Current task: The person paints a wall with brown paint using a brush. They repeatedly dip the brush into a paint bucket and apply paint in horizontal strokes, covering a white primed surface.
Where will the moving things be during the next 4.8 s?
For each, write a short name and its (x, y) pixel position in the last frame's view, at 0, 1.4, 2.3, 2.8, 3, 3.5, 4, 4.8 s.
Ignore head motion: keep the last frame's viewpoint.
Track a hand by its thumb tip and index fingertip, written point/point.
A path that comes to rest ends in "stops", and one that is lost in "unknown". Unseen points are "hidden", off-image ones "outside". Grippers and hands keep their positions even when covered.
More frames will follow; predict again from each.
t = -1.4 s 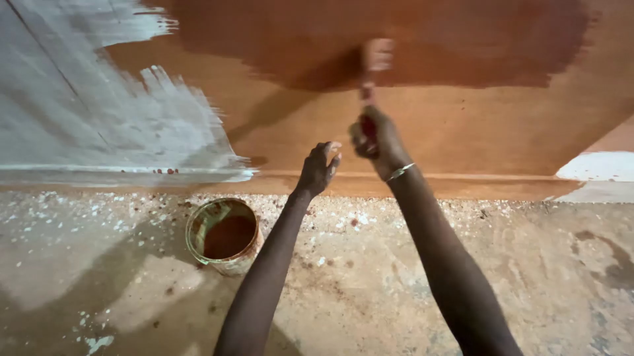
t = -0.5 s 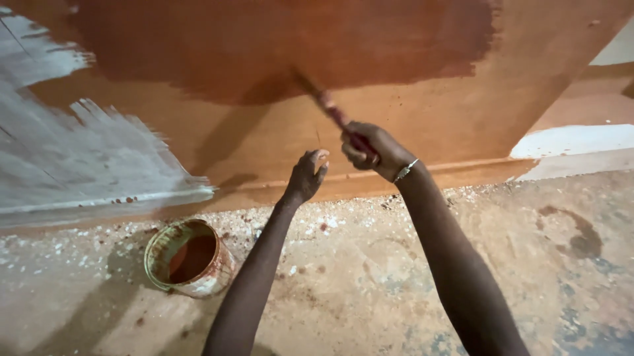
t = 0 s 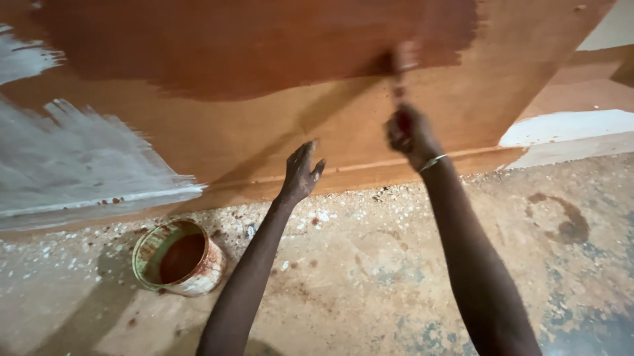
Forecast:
red-handled paintbrush: (400, 85) (403, 78) (287, 106) (358, 85) (259, 105) (339, 98) (269, 99) (298, 107)
left hand: (324, 159)/(317, 140) (346, 158)/(342, 143) (305, 202)/(304, 184) (284, 147)/(271, 119) (284, 167)/(276, 137) (257, 178)/(245, 152) (269, 187)/(258, 163) (242, 186)/(228, 163)
right hand: (401, 102)/(405, 125) (403, 95)/(395, 116) (302, 126)/(306, 146) (351, 98)/(349, 118) (275, 125)/(280, 145) (336, 108)/(326, 129) (275, 115)/(274, 142) (278, 111)/(265, 130)

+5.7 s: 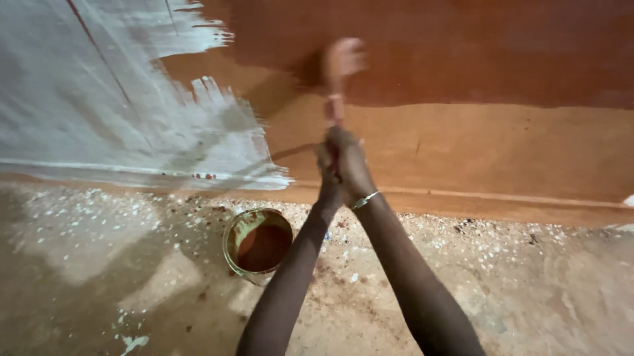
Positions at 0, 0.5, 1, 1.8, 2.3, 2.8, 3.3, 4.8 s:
red-handled paintbrush: (336, 99) (368, 100) (367, 102) (437, 110) (370, 114) (306, 117) (375, 90) (358, 88)
left hand: (336, 148)/(337, 137) (299, 166)/(293, 146) (307, 176)/(304, 155) (316, 170)/(311, 148) (313, 154)/(310, 134) (324, 153)/(317, 134) (313, 149)/(309, 134) (330, 149)/(329, 134)
right hand: (334, 126)/(334, 146) (354, 116)/(348, 138) (362, 117)/(352, 133) (433, 130)/(423, 140) (568, 134)/(538, 156) (335, 147)/(328, 160) (367, 119)/(362, 130) (368, 121)/(360, 129)

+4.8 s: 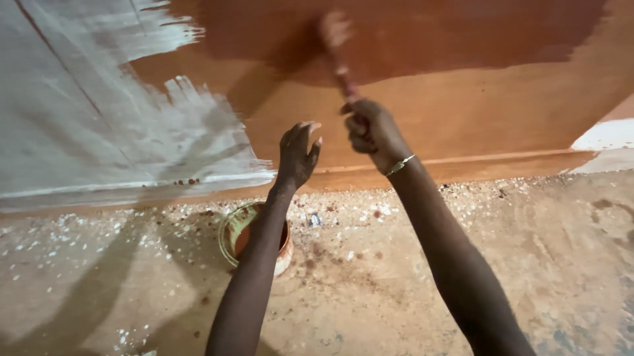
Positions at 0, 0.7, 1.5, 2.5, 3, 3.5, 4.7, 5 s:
red-handled paintbrush: (343, 73) (402, 72) (415, 88) (322, 123) (373, 89) (402, 75) (304, 87) (320, 78)
left hand: (318, 139)/(316, 125) (330, 144)/(327, 129) (335, 146)/(333, 128) (332, 148)/(326, 131) (317, 151)/(312, 137) (303, 152)/(298, 137) (315, 153)/(306, 131) (303, 150)/(295, 132)
right hand: (357, 104)/(350, 113) (412, 103)/(408, 112) (438, 112)/(421, 119) (349, 138)/(349, 146) (364, 114)/(369, 122) (412, 97)/(407, 105) (312, 114)/(316, 120) (324, 106)/(328, 116)

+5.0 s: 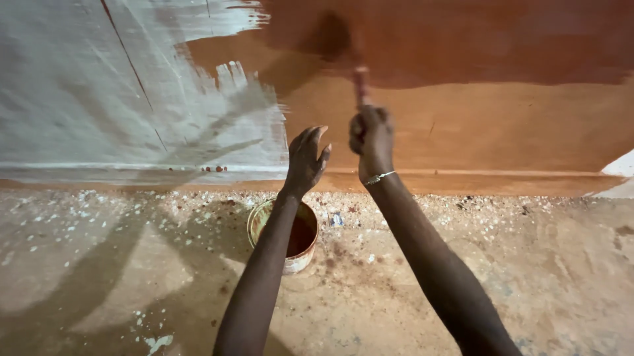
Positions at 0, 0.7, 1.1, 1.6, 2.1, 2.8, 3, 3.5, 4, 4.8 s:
red-handled paintbrush: (361, 74) (372, 73) (268, 73) (319, 92) (504, 90) (541, 90) (479, 81) (497, 90) (309, 131) (323, 203)
left hand: (329, 145)/(323, 127) (329, 144)/(323, 129) (321, 142)/(319, 129) (334, 142)/(332, 128) (334, 142)/(335, 127) (345, 150)/(347, 136) (349, 152)/(348, 137) (345, 151)/(345, 138) (316, 165)/(313, 149) (285, 194)/(277, 192)
right hand: (361, 103)/(363, 113) (357, 96)/(355, 111) (301, 106)/(306, 112) (334, 121)/(334, 130) (474, 100)/(469, 110) (529, 102)/(519, 113) (477, 105)/(468, 113) (485, 107)/(481, 113) (340, 145)/(342, 150) (326, 206)/(335, 200)

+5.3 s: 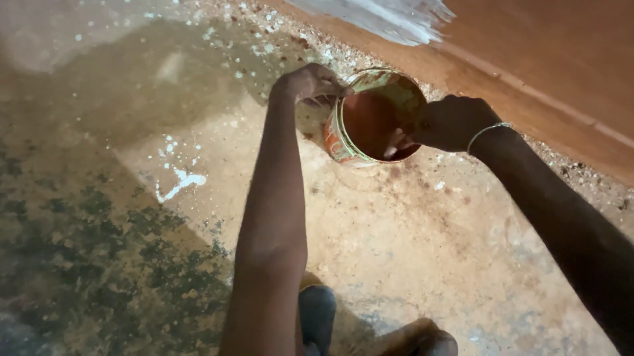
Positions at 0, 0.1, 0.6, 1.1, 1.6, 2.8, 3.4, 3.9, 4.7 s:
red-handled paintbrush: (404, 139) (394, 131) (408, 122) (380, 116) (396, 140) (403, 119) (445, 146) (483, 159) (442, 154)
left hand: (347, 93)/(336, 94) (348, 92)/(341, 92) (353, 89)/(343, 86) (346, 84)/(342, 78) (337, 84)/(341, 83) (342, 84)/(341, 84) (358, 92)/(341, 77) (354, 92)/(342, 86) (354, 90)/(343, 88)
right hand: (408, 134)/(420, 128) (402, 130)/(417, 129) (412, 125)/(415, 117) (386, 121)/(392, 103) (396, 137)/(411, 131) (401, 123)/(410, 113) (479, 169)/(478, 149) (531, 183)/(524, 161) (478, 162)/(476, 186)

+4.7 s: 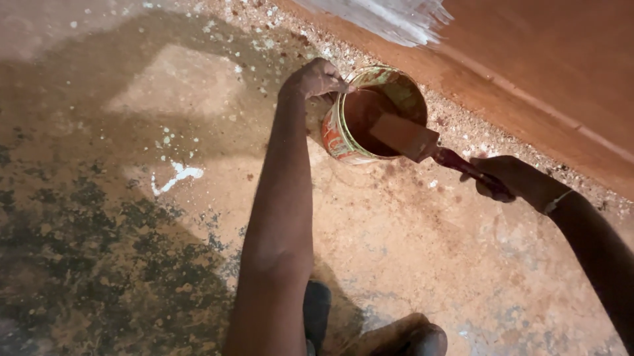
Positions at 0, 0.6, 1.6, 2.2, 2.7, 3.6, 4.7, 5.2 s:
red-handled paintbrush: (438, 153) (444, 153) (467, 161) (472, 153) (446, 149) (504, 167) (503, 165) (464, 150)
right hand: (473, 161)/(470, 185) (462, 178)/(459, 146) (494, 183)/(479, 156) (510, 170)/(506, 146) (471, 151)/(463, 169) (529, 163)/(519, 155) (549, 183)/(513, 164) (505, 164)/(476, 151)

